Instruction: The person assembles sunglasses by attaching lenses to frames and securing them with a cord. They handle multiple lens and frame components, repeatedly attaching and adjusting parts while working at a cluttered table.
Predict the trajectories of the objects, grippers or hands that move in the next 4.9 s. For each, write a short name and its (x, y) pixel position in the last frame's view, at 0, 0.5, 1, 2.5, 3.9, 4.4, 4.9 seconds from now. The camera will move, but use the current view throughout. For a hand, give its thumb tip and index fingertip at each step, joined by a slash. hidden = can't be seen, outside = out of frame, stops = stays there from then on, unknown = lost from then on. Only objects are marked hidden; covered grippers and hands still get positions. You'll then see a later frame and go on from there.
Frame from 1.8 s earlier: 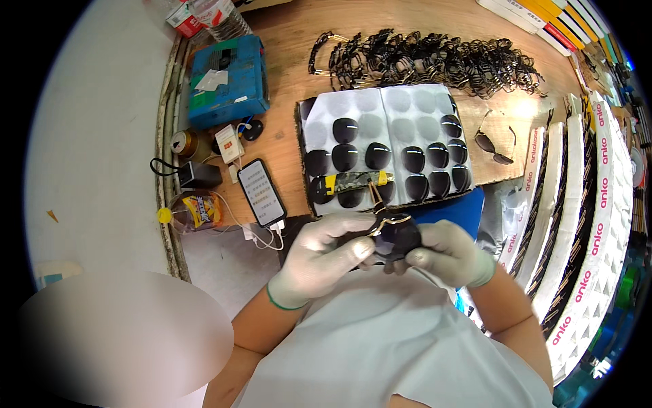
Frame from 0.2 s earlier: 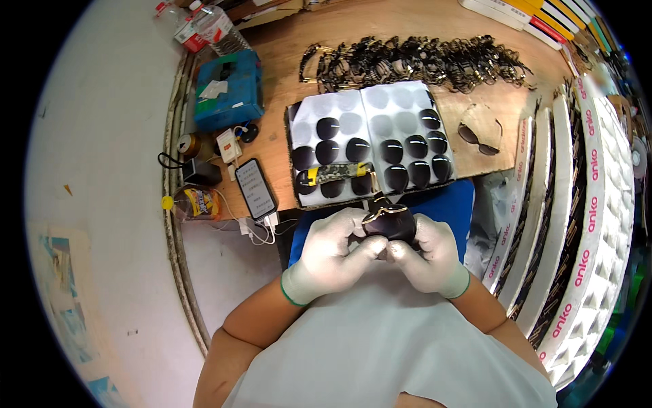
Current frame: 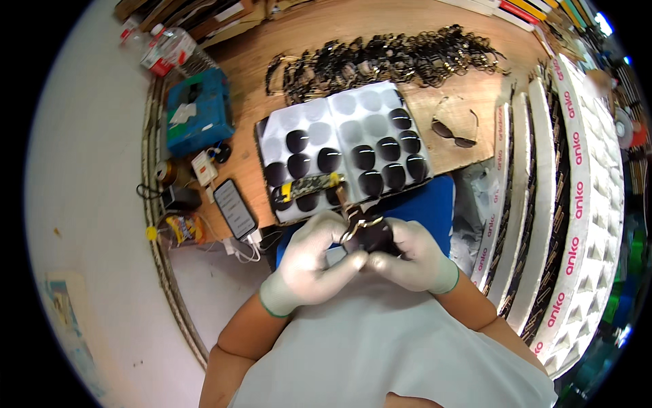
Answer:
black and gold sunglasses: (367, 231) (451, 131) (445, 133) (448, 127) stops
black and gold sunglasses frame: hidden hidden hidden (272, 197) (316, 227) (320, 224) (336, 236)
dark sunglass lens: (297, 140) (297, 140) (297, 140) (333, 196) (311, 232) (313, 228) (325, 240)
left hand: (358, 256)/(351, 245) (324, 242)/(326, 223) (272, 243)/(273, 230) (280, 232)/(280, 216) (303, 258)/(316, 254) (307, 249)/(318, 246) (315, 262)/(323, 253)
right hand: (370, 263)/(355, 239) (462, 142)/(458, 127) (452, 142)/(449, 137) (355, 206)/(358, 192) (336, 223)/(333, 239) (338, 224)/(342, 239) (345, 256)/(340, 244)

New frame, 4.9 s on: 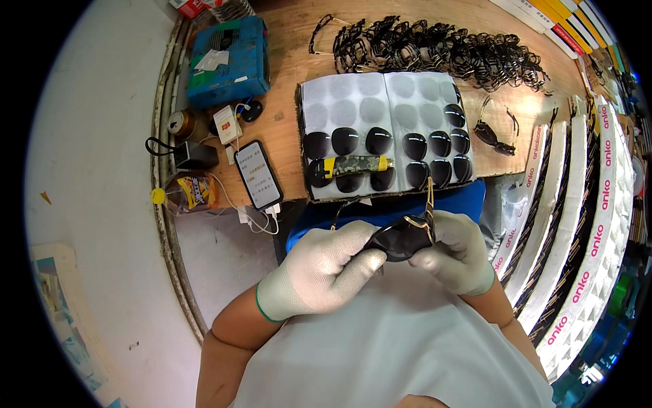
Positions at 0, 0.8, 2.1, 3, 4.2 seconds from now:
black and gold sunglasses frame: (403, 234) (416, 219) (426, 186) (400, 206) (404, 214)
dark sunglass lens: (402, 240) (425, 219) hidden hidden hidden
dark sunglass lens: (454, 115) (454, 115) (420, 202) (404, 213) (415, 216)
left hand: (376, 259)/(383, 249) (403, 244)/(418, 206) (389, 200)/(388, 187) (384, 214)/(394, 210) (397, 231)/(394, 216)
right hand: (414, 257)/(405, 242) (416, 240)/(433, 183) (425, 231)/(422, 202) (411, 232)/(398, 231) (404, 231)/(392, 201)

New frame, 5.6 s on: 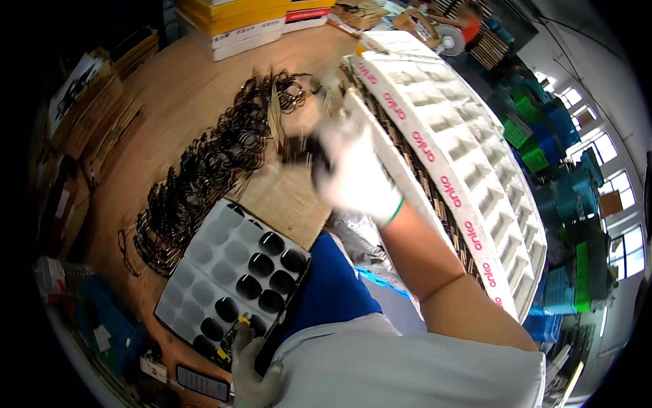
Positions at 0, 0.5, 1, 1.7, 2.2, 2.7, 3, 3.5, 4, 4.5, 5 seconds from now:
black and gold sunglasses: (297, 150) (399, 72) hidden hidden hidden hidden hidden hidden hidden hidden hidden
black and gold sunglasses: (297, 147) (399, 70) hidden hidden hidden hidden hidden hidden hidden hidden hidden
black and gold sunglasses frame: (302, 149) (401, 74) hidden hidden hidden hidden hidden hidden hidden hidden hidden
black and gold sunglasses frame: (127, 251) (127, 251) (134, 244) (166, 323) (262, 349) (284, 371) (285, 373) (293, 367) (298, 370) (271, 366) (311, 328)
dark sunglass lens: (226, 309) (226, 309) (226, 309) (226, 306) (276, 362) (288, 383) (288, 384) (293, 382) (295, 390) (272, 376) (315, 329)
left hand: (277, 364)/(262, 338) (245, 332)/(216, 300) (135, 251)/(137, 254) (182, 341)/(177, 329) (283, 374)/(277, 359) (296, 395)/(301, 377) (297, 396)/(300, 387) (300, 394)/(300, 385) (311, 394)/(282, 380) (283, 386)/(253, 375) (215, 304)/(216, 299)
right hand: (325, 165)/(314, 145) (407, 89)/(406, 72) (347, 104)/(319, 88) (236, 305)/(236, 292) (296, 351)/(278, 341) (298, 366)/(299, 369) (301, 370)/(294, 376) (302, 364)/(316, 364) (314, 382)/(302, 370) (290, 375)/(278, 363) (324, 341)/(320, 321)

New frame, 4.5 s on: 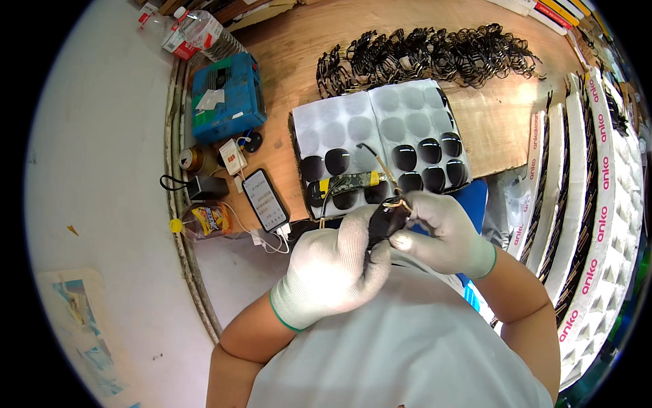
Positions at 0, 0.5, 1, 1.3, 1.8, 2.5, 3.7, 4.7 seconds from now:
black and gold sunglasses frame: (387, 217) (449, 218) (483, 184) (432, 191) (379, 221) (398, 219) (473, 130) (486, 143)
black and gold sunglasses frame: hidden hidden hidden hidden (310, 82) (310, 82) (318, 75) (305, 201)
dark sunglass lens: (386, 222) (433, 236) (465, 219) hidden hidden hidden hidden hidden
dark sunglass lens: (404, 157) (404, 157) (403, 154) (393, 199) (389, 228) (409, 224) hidden hidden
dark sunglass lens: (337, 161) (337, 161) (337, 161) (337, 161) (337, 161) (337, 161) (337, 161) (373, 179)
left hand: (375, 245)/(371, 204) (384, 130)/(386, 129) (410, 159)/(397, 150) (407, 200)/(400, 191) (363, 225)/(375, 217) (392, 246)/(398, 223) (320, 74)/(320, 82) (345, 238)/(340, 205)
right hand: (392, 242)/(390, 223) (440, 245)/(452, 226) (464, 222)/(480, 181) (428, 227)/(425, 203) (398, 243)/(378, 241) (409, 239)/(404, 229) (464, 139)/(462, 122) (398, 186)/(380, 174)

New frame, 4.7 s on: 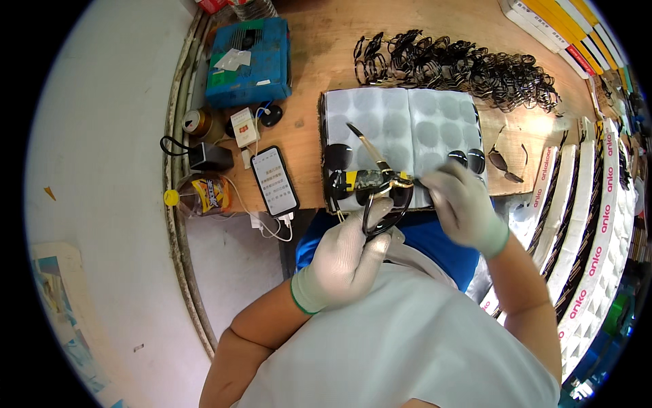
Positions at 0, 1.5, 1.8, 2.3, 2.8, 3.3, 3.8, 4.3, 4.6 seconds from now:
black and gold sunglasses frame: (387, 202) (444, 255) (438, 254) (446, 250) (448, 267) (446, 267) (456, 274) (445, 247) (450, 263)
dark sunglass lens: (422, 184) (429, 250) (426, 250) (427, 247) (430, 264) (432, 260) (439, 266) (426, 245) (428, 264)
left hand: (385, 240)/(387, 205) (412, 269)/(415, 265) (408, 265)/(407, 263) (402, 264)/(416, 256) (415, 265)/(416, 262) (415, 264)/(421, 261) (419, 276)/(425, 272) (404, 259)/(416, 238) (407, 284)/(418, 236)
right hand: (437, 194)/(425, 179) (448, 248)/(428, 255) (443, 248)/(433, 260) (442, 248)/(423, 254) (435, 270)/(435, 266) (446, 258)/(438, 267) (454, 266)/(445, 278) (432, 263)/(424, 255) (423, 280)/(423, 264)

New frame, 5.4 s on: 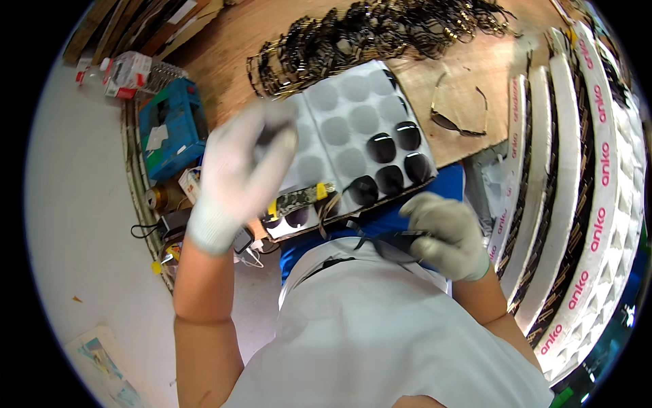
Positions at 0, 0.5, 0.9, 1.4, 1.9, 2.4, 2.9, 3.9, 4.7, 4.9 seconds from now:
black and gold sunglasses frame: (392, 243) (452, 168) (351, 210) (337, 251) (339, 258) (349, 253) (352, 254) (332, 254) (335, 256) (314, 254)
dark sunglass lens: (405, 243) (443, 200) hidden hidden hidden hidden hidden hidden hidden hidden
dark sunglass lens: (382, 148) (376, 141) (312, 239) (339, 260) (343, 267) (352, 261) (353, 261) (333, 262) (336, 265) (314, 261)
left hand: (307, 157)/(311, 140) (381, 151)/(365, 141) (323, 235)/(319, 223) (316, 259)/(334, 250) (317, 290)/(334, 286) (338, 288)/(346, 274) (337, 277)/(335, 263) (330, 279)/(315, 255) (323, 282)/(321, 262) (294, 275)/(309, 259)
right hand: (414, 255)/(418, 244) (439, 213)/(467, 145) (368, 248)/(358, 225) (357, 274)/(335, 261) (366, 272)/(356, 266) (360, 274)/(355, 260) (354, 277)/(354, 255) (337, 278)/(340, 260) (337, 282)/(339, 263) (338, 286)/(316, 262)

